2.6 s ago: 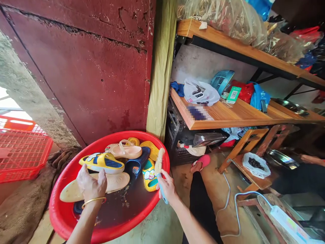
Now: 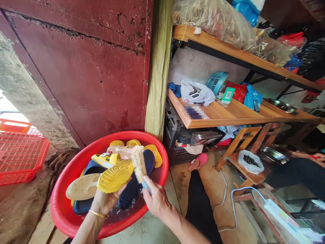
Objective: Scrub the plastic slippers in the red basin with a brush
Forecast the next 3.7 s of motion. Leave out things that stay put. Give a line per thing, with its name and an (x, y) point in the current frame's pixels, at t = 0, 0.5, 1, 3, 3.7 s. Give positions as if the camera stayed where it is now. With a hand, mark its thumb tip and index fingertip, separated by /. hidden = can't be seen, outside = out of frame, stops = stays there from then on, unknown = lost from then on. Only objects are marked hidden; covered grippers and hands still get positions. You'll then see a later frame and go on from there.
scrub brush with blue handle: (141, 169) (125, 174) (146, 166) (146, 171) (146, 166)
yellow cartoon slipper with green insole: (116, 176) (102, 179) (126, 177) hidden (126, 189)
left hand: (115, 176)/(120, 171) (111, 182)/(114, 172) (120, 176)/(119, 177) unknown
right hand: (143, 191)/(141, 178) (134, 195)/(130, 181) (151, 187)/(148, 174) (151, 188)/(146, 182) (152, 182)/(150, 172)

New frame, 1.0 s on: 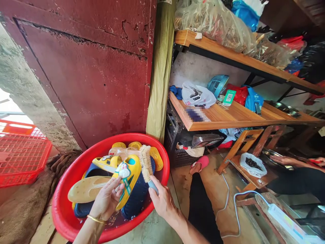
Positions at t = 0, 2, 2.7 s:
yellow cartoon slipper with green insole: (127, 179) hidden (127, 191)
right hand: (152, 189)/(150, 176) (152, 191)/(147, 184) (153, 184)/(151, 174)

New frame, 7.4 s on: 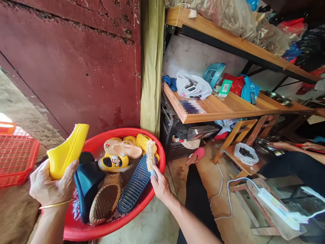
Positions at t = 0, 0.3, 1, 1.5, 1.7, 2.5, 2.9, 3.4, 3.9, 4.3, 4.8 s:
scrub brush with blue handle: (151, 159) (151, 158) (140, 164) (145, 165) (144, 167) (140, 181) (125, 192) (128, 189) (128, 186) (129, 200) (130, 186)
yellow closed-toe clog: hidden hidden (128, 183) (127, 186) (124, 180) (111, 179) (112, 185) (117, 182) (117, 179) (112, 181) (116, 178)
right hand: (153, 176)/(153, 166) (153, 176)/(153, 165) (149, 179)/(143, 173) (150, 177)/(146, 169) (151, 180)/(147, 171) (155, 191)/(145, 185) (132, 201)/(126, 191) (133, 197)/(123, 191) (129, 191)/(122, 184) (142, 205)/(131, 200) (134, 194)/(127, 186)

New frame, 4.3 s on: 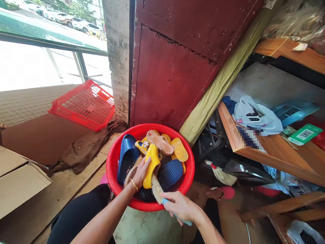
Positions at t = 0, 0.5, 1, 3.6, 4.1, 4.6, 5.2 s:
scrub brush with blue handle: (158, 191) (162, 180) (165, 184) (171, 182) (162, 181) (174, 181) (173, 182)
yellow closed-toe clog: (151, 166) (155, 166) (155, 161) (152, 160) (155, 160) (166, 157) (182, 153)
left hand: (152, 158)/(153, 154) (156, 161)/(155, 154) (159, 159)/(157, 151) (149, 153)/(155, 154) (157, 157)/(155, 153) unknown
right hand: (169, 206)/(159, 193) (163, 189)/(158, 178) (178, 202)/(168, 195) (176, 210)/(171, 195) (167, 199)/(160, 186) (176, 207)/(174, 191) (174, 206)/(172, 191)

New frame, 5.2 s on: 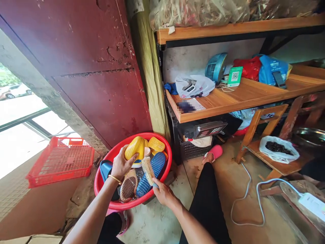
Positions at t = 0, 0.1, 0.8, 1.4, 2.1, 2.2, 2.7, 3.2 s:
scrub brush with blue handle: (149, 173) (149, 172) (150, 170) (145, 176) (140, 162) (140, 158) (148, 138) (151, 138)
yellow closed-toe clog: (135, 150) (132, 154) (130, 176) (120, 182) (125, 168) (124, 162) (132, 142) (145, 139)
left hand: (139, 156)/(132, 148) (133, 153)/(132, 150) (137, 178)/(132, 174) (127, 179)/(128, 175) (138, 170)/(135, 168) (136, 166)/(132, 165) (137, 140)/(140, 143) (140, 144)/(135, 145)
right hand: (155, 189)/(152, 180) (155, 187)/(152, 179) (154, 188)/(153, 177) (148, 193)/(148, 180) (141, 180)/(142, 168) (140, 178)/(141, 165) (149, 148)/(151, 144) (153, 146)/(154, 143)

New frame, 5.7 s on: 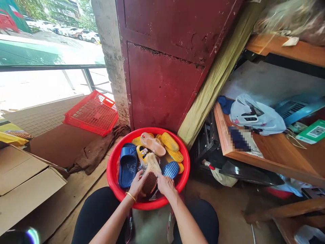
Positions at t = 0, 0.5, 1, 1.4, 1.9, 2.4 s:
scrub brush with blue handle: (154, 165) (142, 178) (141, 180) (159, 164) (168, 160) (158, 150)
beige slipper with brown tread: (149, 182) (147, 172) (146, 174) (144, 175) (144, 176) (141, 170)
left hand: (147, 174)/(146, 173) (138, 171)/(141, 174) unknown
right hand: (160, 180)/(157, 173) (155, 196)/(149, 188) (153, 196)/(148, 186) (164, 179)/(161, 171) (171, 175)/(169, 167) (154, 177)/(159, 160)

